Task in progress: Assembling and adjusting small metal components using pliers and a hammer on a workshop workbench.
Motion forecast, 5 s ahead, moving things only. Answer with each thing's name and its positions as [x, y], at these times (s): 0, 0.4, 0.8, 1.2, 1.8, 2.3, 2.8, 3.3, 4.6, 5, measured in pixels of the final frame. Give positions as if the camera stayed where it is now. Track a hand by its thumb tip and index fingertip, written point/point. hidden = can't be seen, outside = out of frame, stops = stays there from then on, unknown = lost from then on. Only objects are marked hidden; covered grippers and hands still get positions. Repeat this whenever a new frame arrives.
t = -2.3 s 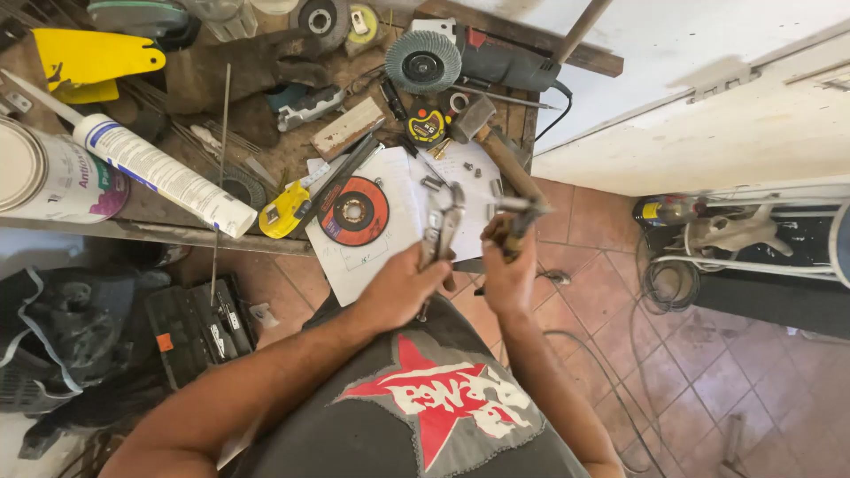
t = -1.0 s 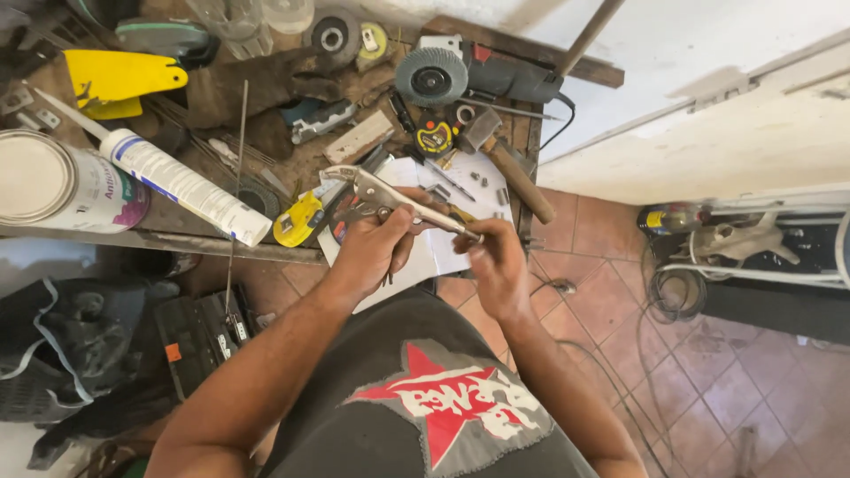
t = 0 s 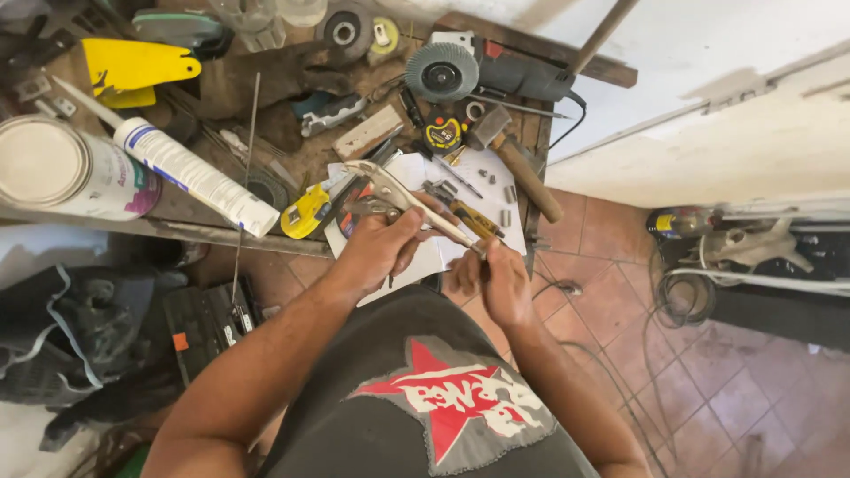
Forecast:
silver locking pliers: [398, 203] [396, 208] [388, 201] [390, 226] [407, 180] [423, 200] [456, 229] [480, 234] [469, 250] [460, 235]
yellow-handled combination pliers: [467, 216] [467, 216] [467, 216] [466, 200] [457, 212] [469, 251] [486, 278] [500, 274] [514, 244] [539, 240]
small metal sleeve with bolt: [446, 190] [446, 190] [446, 190] [434, 196] [437, 205] [450, 230] [465, 259] [483, 249] [509, 218] [532, 213]
left hand: [421, 211]/[441, 210] [426, 213]/[436, 229] [425, 223]/[429, 201] [413, 255]/[406, 278] [431, 211]/[419, 222] [446, 246]/[442, 237] [459, 263]/[455, 250] [479, 264]/[471, 248] [470, 282]/[465, 285] [475, 271]/[469, 274]
right hand: [496, 238]/[470, 286] [467, 257]/[466, 258] [435, 269]/[420, 298] [465, 224]/[485, 188] [470, 232]/[477, 197] [460, 278]/[468, 251] [467, 307]/[466, 268] [482, 300]/[488, 256] [500, 254]/[521, 239] [511, 252]/[518, 242]

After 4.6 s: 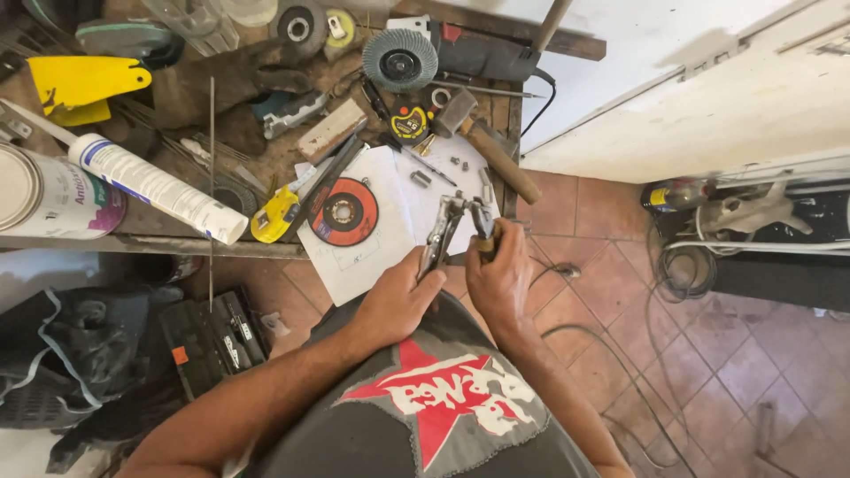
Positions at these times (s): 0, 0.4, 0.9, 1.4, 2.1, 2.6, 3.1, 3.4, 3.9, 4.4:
silver locking pliers: [440, 239] [427, 225] [315, 163] [352, 176] [360, 184] [351, 185] [384, 179] [392, 188] [440, 204] [435, 224]
yellow-handled combination pliers: [483, 230] [510, 224] [437, 204] [444, 191] [444, 191] [444, 191] [444, 196] [444, 233] [461, 263] [481, 219]
small metal sleeve with bolt: [465, 203] [491, 196] [404, 194] [407, 194] [407, 194] [407, 194] [415, 194] [419, 222] [447, 232] [466, 187]
left hand: [441, 272]/[439, 276] [445, 261]/[442, 264] [350, 170]/[355, 164] [387, 192]/[391, 171] [393, 197]/[401, 184] [381, 200]/[383, 187] [420, 210]/[404, 216] [423, 225]/[423, 231] [439, 251]/[436, 242] [434, 260]/[437, 236]
right hand: [475, 241]/[494, 224] [486, 238]/[493, 227] [434, 222]/[447, 202] [453, 209]/[434, 248] [438, 236]/[443, 228] [434, 220]/[436, 212] [451, 220]/[472, 203] [442, 266]/[459, 251] [446, 290]/[444, 270] [468, 240]/[484, 220]

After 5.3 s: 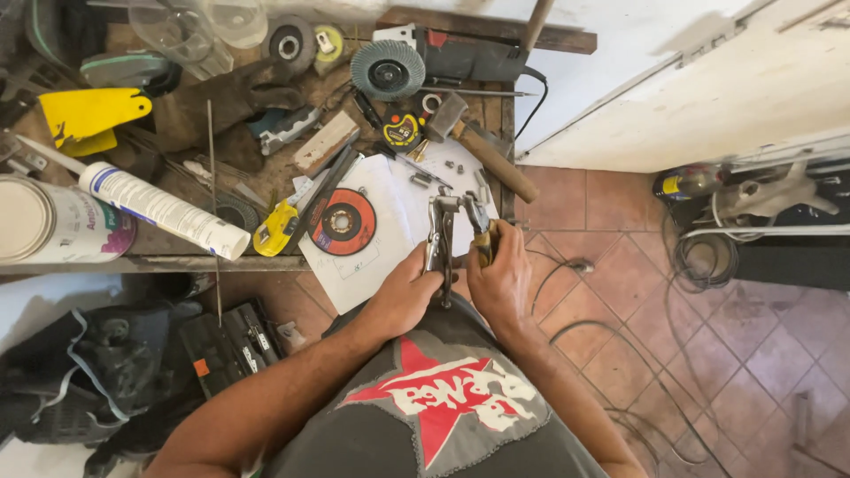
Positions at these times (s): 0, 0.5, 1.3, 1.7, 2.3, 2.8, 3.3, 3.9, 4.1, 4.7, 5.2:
silver locking pliers: [440, 242] [440, 237] [376, 262] [405, 250] [403, 247] [409, 244] [376, 293] [317, 196] [251, 131] [223, 119] [223, 119]
yellow-handled combination pliers: [481, 228] [488, 228] [477, 252] [508, 224] [457, 240] [451, 237] [457, 269] [467, 223] [445, 232] [410, 250] [396, 251]
small metal sleeve with bolt: [450, 202] [458, 208] [427, 261] [472, 202] [403, 218] [406, 219] [406, 288] [431, 202] [404, 212] [346, 238] [306, 225]
left hand: [442, 275]/[449, 261] [447, 267]/[446, 266] [350, 262]/[351, 265] [394, 275]/[399, 248] [399, 279]/[389, 265] [411, 279]/[402, 236] [370, 317]/[359, 316] [294, 209]/[298, 221] [243, 146]/[214, 143] [374, 244]/[380, 247] [363, 232]/[374, 248]
right hand: [474, 248]/[494, 223] [488, 239]/[499, 219] [475, 247]/[482, 229] [502, 236]/[517, 218] [456, 246]/[471, 229] [446, 245]/[464, 227] [471, 239]/[468, 237] [460, 243]/[471, 227] [443, 251]/[450, 242] [408, 271]/[416, 246] [404, 269]/[412, 249]

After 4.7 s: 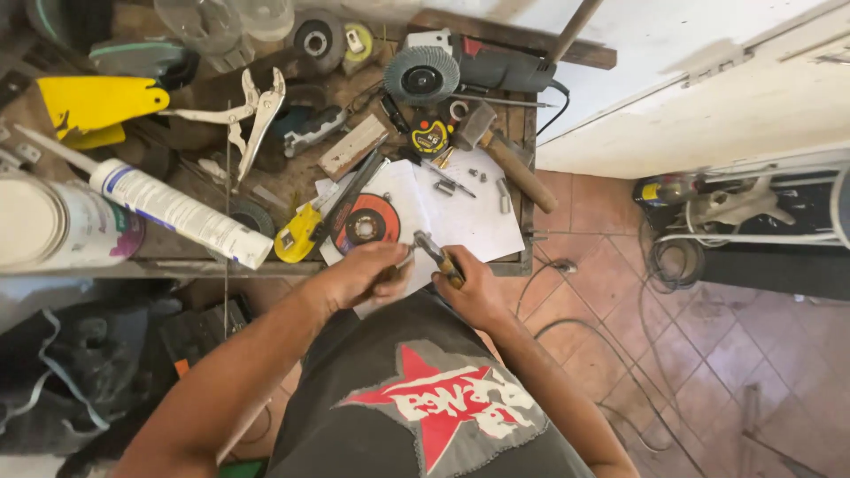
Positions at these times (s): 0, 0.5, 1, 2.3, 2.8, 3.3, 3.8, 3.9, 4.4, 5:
silver locking pliers: [252, 117] [252, 117] [252, 117] [243, 101] [426, 219] [480, 279] [498, 263] [501, 255] [470, 310] [434, 299]
yellow-handled combination pliers: [441, 259] [437, 261] [440, 270] [471, 227] [514, 226] [519, 261] [530, 249] [530, 242] [545, 292] [525, 274]
small metal sleeve with bolt: [406, 254] [407, 246] [398, 260] [444, 197] [483, 194] [495, 245] [508, 227] [510, 222] [519, 309] [487, 290]
left hand: [403, 251]/[408, 254] [396, 240]/[407, 256] [393, 237]/[394, 278] [255, 146]/[232, 116] [451, 245]/[438, 238] [496, 281]/[506, 291] [523, 294]/[521, 304] [520, 281]/[516, 297] [469, 334]/[451, 346] [443, 335]/[429, 334]
right hand: [431, 277]/[438, 252] [429, 276]/[437, 256] [430, 276]/[434, 256] [455, 247]/[458, 239] [498, 241]/[510, 223] [513, 269]/[527, 247] [517, 255]/[538, 236] [520, 248]/[540, 231] [556, 244]/[556, 250] [529, 268]/[528, 237]

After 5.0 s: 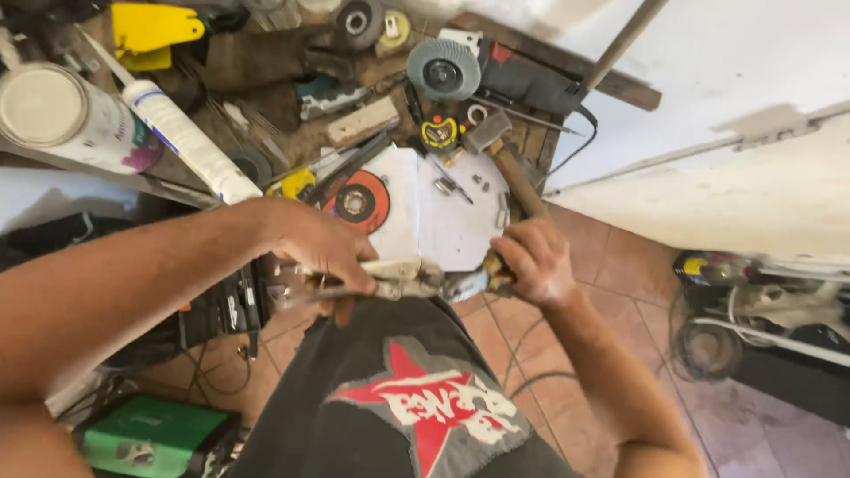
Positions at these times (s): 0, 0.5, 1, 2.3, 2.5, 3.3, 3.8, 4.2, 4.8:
silver locking pliers: [379, 276] [399, 226] [383, 264] [344, 248] [352, 164] [370, 190] [407, 217] [389, 223] [359, 167]
yellow-handled combination pliers: [481, 279] [495, 249] [467, 249] [467, 220] [461, 235] [454, 249] [464, 228] [488, 183] [438, 232]
small metal sleeve with bolt: [436, 283] [453, 239] [436, 229] [437, 189] [421, 208] [421, 228] [431, 198] [448, 162] [402, 214]
left hand: [375, 312]/[367, 311] [383, 218]/[368, 200] [383, 318]/[378, 321] [392, 286]/[387, 250] [344, 83]/[341, 82] [381, 139]/[353, 144] [426, 236]/[406, 242] [354, 209]/[406, 252] [361, 94]/[374, 93]
right hand: [486, 273]/[495, 243] [494, 273]/[495, 243] [451, 265]/[451, 249] [453, 238]/[455, 225] [448, 249]/[457, 234] [440, 273]/[439, 257] [453, 240]/[458, 221] [482, 203]/[497, 175] [433, 241]/[441, 222]

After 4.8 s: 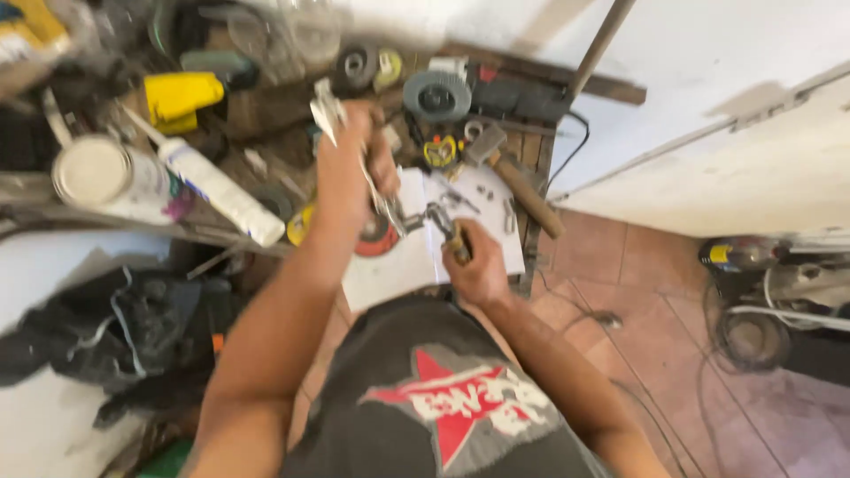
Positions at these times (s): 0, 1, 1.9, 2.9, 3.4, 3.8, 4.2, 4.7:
silver locking pliers: [372, 179] [420, 192] [309, 160] stops
yellow-handled combination pliers: [452, 235] [480, 199] [495, 214] [484, 223] [497, 246] [518, 255] [514, 265] [458, 246]
small metal sleeve with bolt: [416, 220] [444, 176] [468, 187] [459, 202] [473, 230] [496, 240] [493, 251] [402, 271]
left hand: [367, 113]/[378, 112] [437, 198]/[421, 196] [462, 207]/[453, 164] [467, 210]/[451, 192] [470, 227]/[467, 262] [505, 253]/[475, 245] [489, 245]/[483, 293] [400, 282]/[416, 278]
right hand: [447, 244]/[453, 226] [473, 209]/[479, 189] [477, 239]/[475, 226] [477, 245]/[476, 232] [488, 271]/[487, 251] [513, 274]/[509, 255] [512, 275]/[507, 257] [464, 279]/[460, 249]

